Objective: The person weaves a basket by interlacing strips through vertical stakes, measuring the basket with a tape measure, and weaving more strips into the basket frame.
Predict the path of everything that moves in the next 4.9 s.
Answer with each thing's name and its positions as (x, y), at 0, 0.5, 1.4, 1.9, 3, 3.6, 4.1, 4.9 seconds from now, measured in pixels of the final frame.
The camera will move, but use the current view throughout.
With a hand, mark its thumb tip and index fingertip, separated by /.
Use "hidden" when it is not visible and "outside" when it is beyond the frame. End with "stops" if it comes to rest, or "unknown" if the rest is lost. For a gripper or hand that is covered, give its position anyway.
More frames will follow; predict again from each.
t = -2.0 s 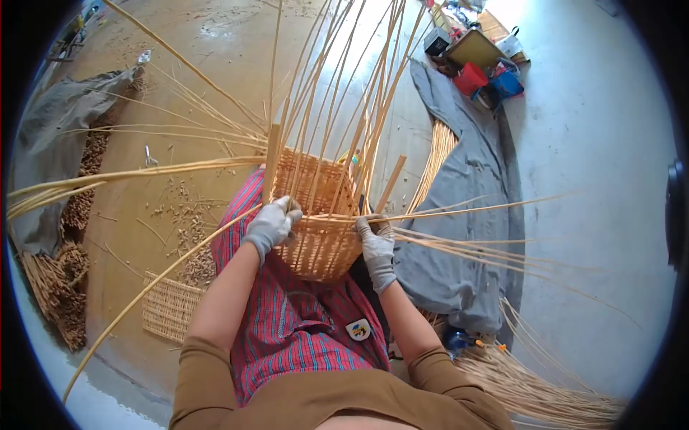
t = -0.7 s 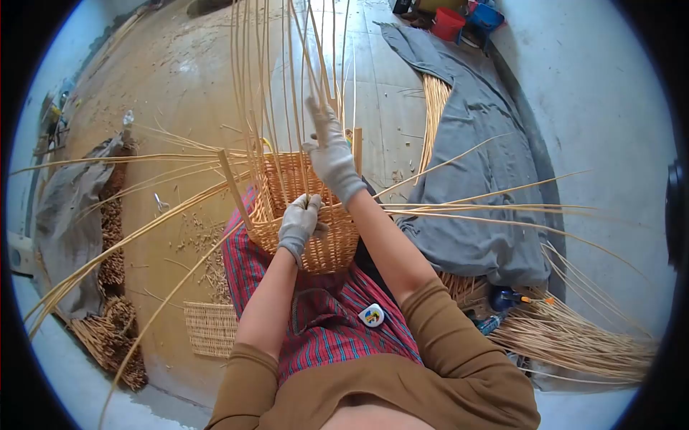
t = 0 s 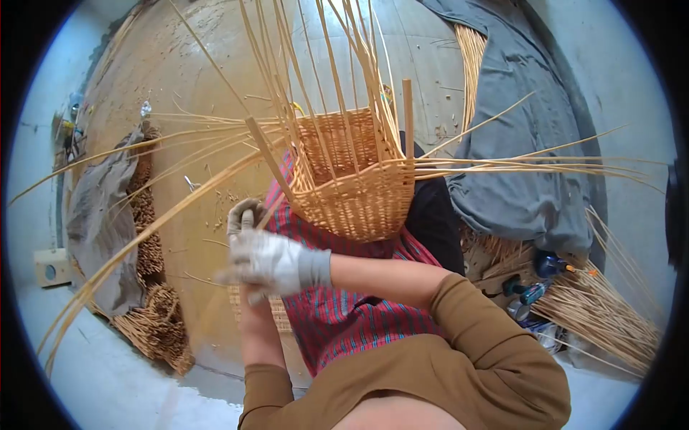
partly woven wicker basket: (350, 181) (340, 173) (343, 181) (355, 178) (348, 182) (347, 181) (340, 176) (410, 223)
left hand: (241, 213)/(245, 205) (257, 169)/(284, 176) (309, 177)/(297, 177) (335, 173)/(331, 168) (343, 166)/(345, 173) (385, 153)/(385, 151) (374, 131)/(376, 142) (555, 255)/(565, 200)
right hand: (254, 300)/(228, 276) (385, 158)/(365, 162) (381, 168)/(376, 166) (412, 171)/(415, 166) (334, 97)/(351, 60) (455, 145)/(461, 136) (422, 190)/(418, 188) (552, 153)/(547, 148)

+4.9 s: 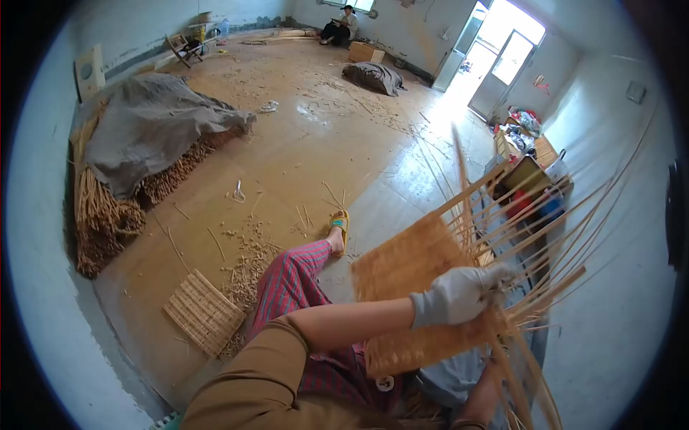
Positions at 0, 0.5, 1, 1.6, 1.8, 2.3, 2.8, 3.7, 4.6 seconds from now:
partly woven wicker basket: (425, 296) (429, 278) (365, 287) (370, 289) (379, 278) (396, 279) (400, 271) (384, 272) (384, 270)
left hand: (497, 301)/(504, 284) (409, 236)/(415, 214) (318, 270)/(317, 252) (335, 246)/(329, 248) (331, 218)/(322, 216) (324, 236)/(324, 230) (419, 298)/(429, 274) (430, 282)/(423, 280) (329, 261)/(324, 247)
right hand: (500, 339)/(498, 336) (496, 294)/(495, 289) (423, 264)/(420, 268) (426, 270)/(418, 276) (450, 252)/(442, 258) (465, 261)/(457, 268) (435, 275)/(443, 282) (422, 286)/(428, 286) (211, 340)/(203, 331)

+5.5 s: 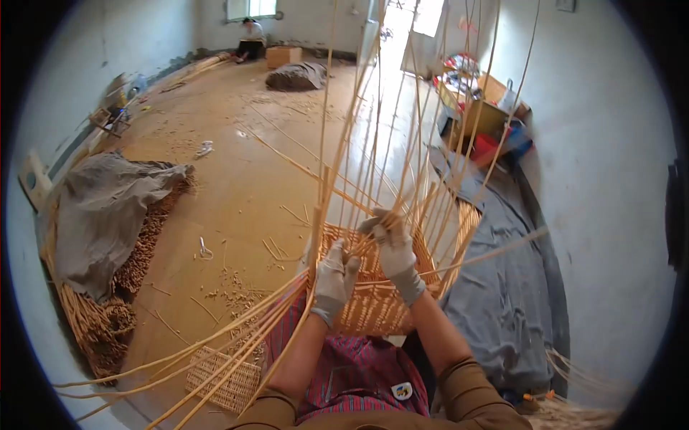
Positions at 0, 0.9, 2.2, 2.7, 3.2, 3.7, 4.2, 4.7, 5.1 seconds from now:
partly woven wicker basket: (371, 282) (375, 288) (381, 285) (389, 287) (387, 283) (427, 280) (405, 278) (404, 284) (401, 287)
left hand: (357, 256)/(344, 243) (345, 285)/(343, 288) (386, 282)/(378, 281) (395, 279)/(383, 279) (416, 280)/(412, 279) (434, 284)/(435, 270) (424, 289)/(436, 273) (437, 286)/(433, 262) (442, 242)/(439, 247)
right hand: (380, 224)/(372, 215) (398, 294)/(400, 289) (436, 286)/(440, 282) (455, 289)/(450, 284) (472, 278)/(479, 271) (484, 265)/(477, 261) (476, 254)/(462, 257) (426, 294)/(420, 279) (425, 274)/(437, 273)

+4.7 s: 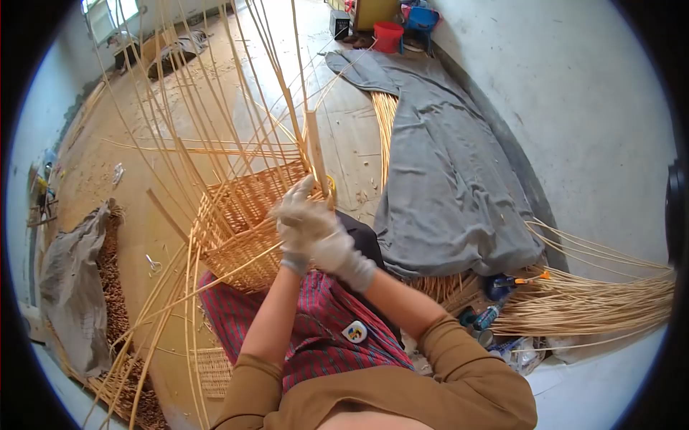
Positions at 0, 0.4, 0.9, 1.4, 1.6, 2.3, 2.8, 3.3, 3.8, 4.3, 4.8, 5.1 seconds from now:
left hand: (321, 205)/(304, 180) (295, 154)/(299, 160) (309, 193)/(305, 174) (206, 281)/(201, 271) (218, 299)/(211, 287) (188, 285)/(185, 272) (229, 249)/(212, 243) (222, 243)/(215, 241) (246, 232)/(246, 231) (260, 223)/(248, 233) (283, 209)/(281, 208) (290, 205)/(289, 215)
right hand: (299, 224)/(286, 208) (312, 194)/(327, 187) (329, 176)/(334, 175) (248, 286)/(240, 269) (210, 359)/(199, 349) (265, 220)/(261, 223) (275, 223)/(272, 217) (198, 186)/(196, 142) (286, 219)/(284, 213) (299, 210)/(294, 211) (344, 191)/(345, 184) (298, 168)/(308, 137)

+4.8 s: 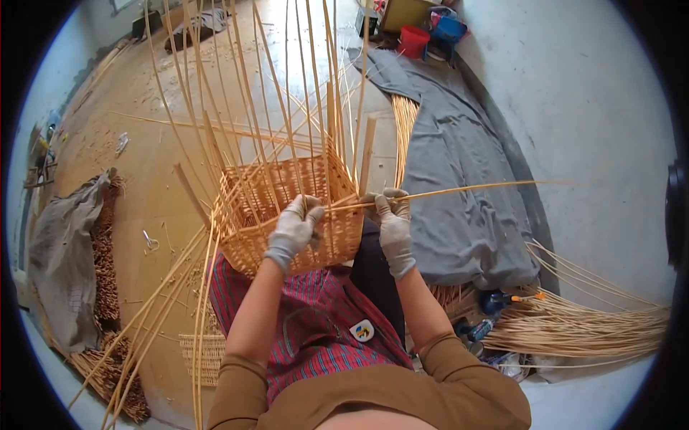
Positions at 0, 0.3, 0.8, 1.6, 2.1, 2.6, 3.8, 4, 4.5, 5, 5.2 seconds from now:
left hand: (313, 203)/(310, 202) (318, 201)/(316, 211) (227, 245)/(223, 243) (232, 257)/(219, 244) (230, 257)/(220, 258) (251, 221)/(252, 226) (289, 207)/(284, 215) (290, 193)/(280, 185) (332, 223)/(344, 187) (228, 260)/(222, 252) (195, 265)/(186, 258)
right hand: (376, 194)/(378, 187) (340, 166)/(357, 136) (266, 238)/(273, 209) (193, 174)/(203, 201) (296, 213)/(280, 221) (260, 186)/(257, 165) (332, 172)/(333, 149) (359, 192)/(353, 187) (367, 145)/(370, 114) (349, 198)/(348, 183) (244, 309)/(230, 301)

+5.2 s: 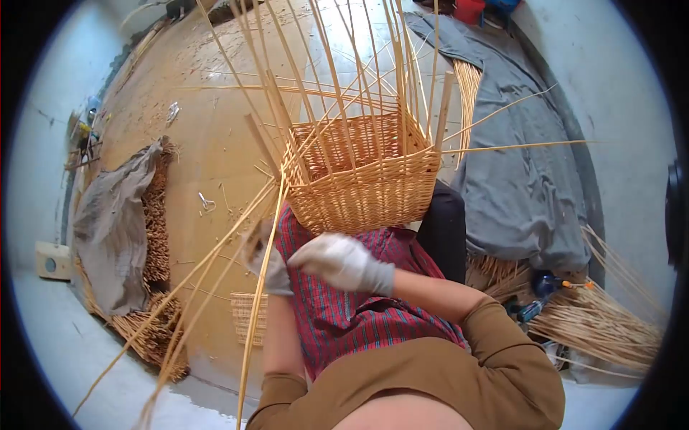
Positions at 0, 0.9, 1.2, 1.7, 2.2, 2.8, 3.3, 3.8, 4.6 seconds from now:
partly woven wicker basket: (361, 174) (348, 168) (342, 169) (355, 172) (349, 172) (350, 168) (364, 167) (363, 171) (360, 176)
left hand: (261, 222)/(251, 215) (302, 188)/(282, 169) (310, 185)/(282, 167) (302, 181)/(282, 173) (321, 181)/(304, 163) (352, 170)/(341, 175) (354, 156)/(345, 144) (395, 152)/(392, 161) (286, 212)/(284, 206)
right hand: (312, 267)/(299, 259) (379, 162)/(375, 156) (374, 168)/(372, 161) (278, 114)/(277, 66) (395, 167)/(402, 164) (403, 161)/(395, 153) (455, 156)/(458, 153) (465, 159)/(465, 148) (361, 211)/(361, 202)

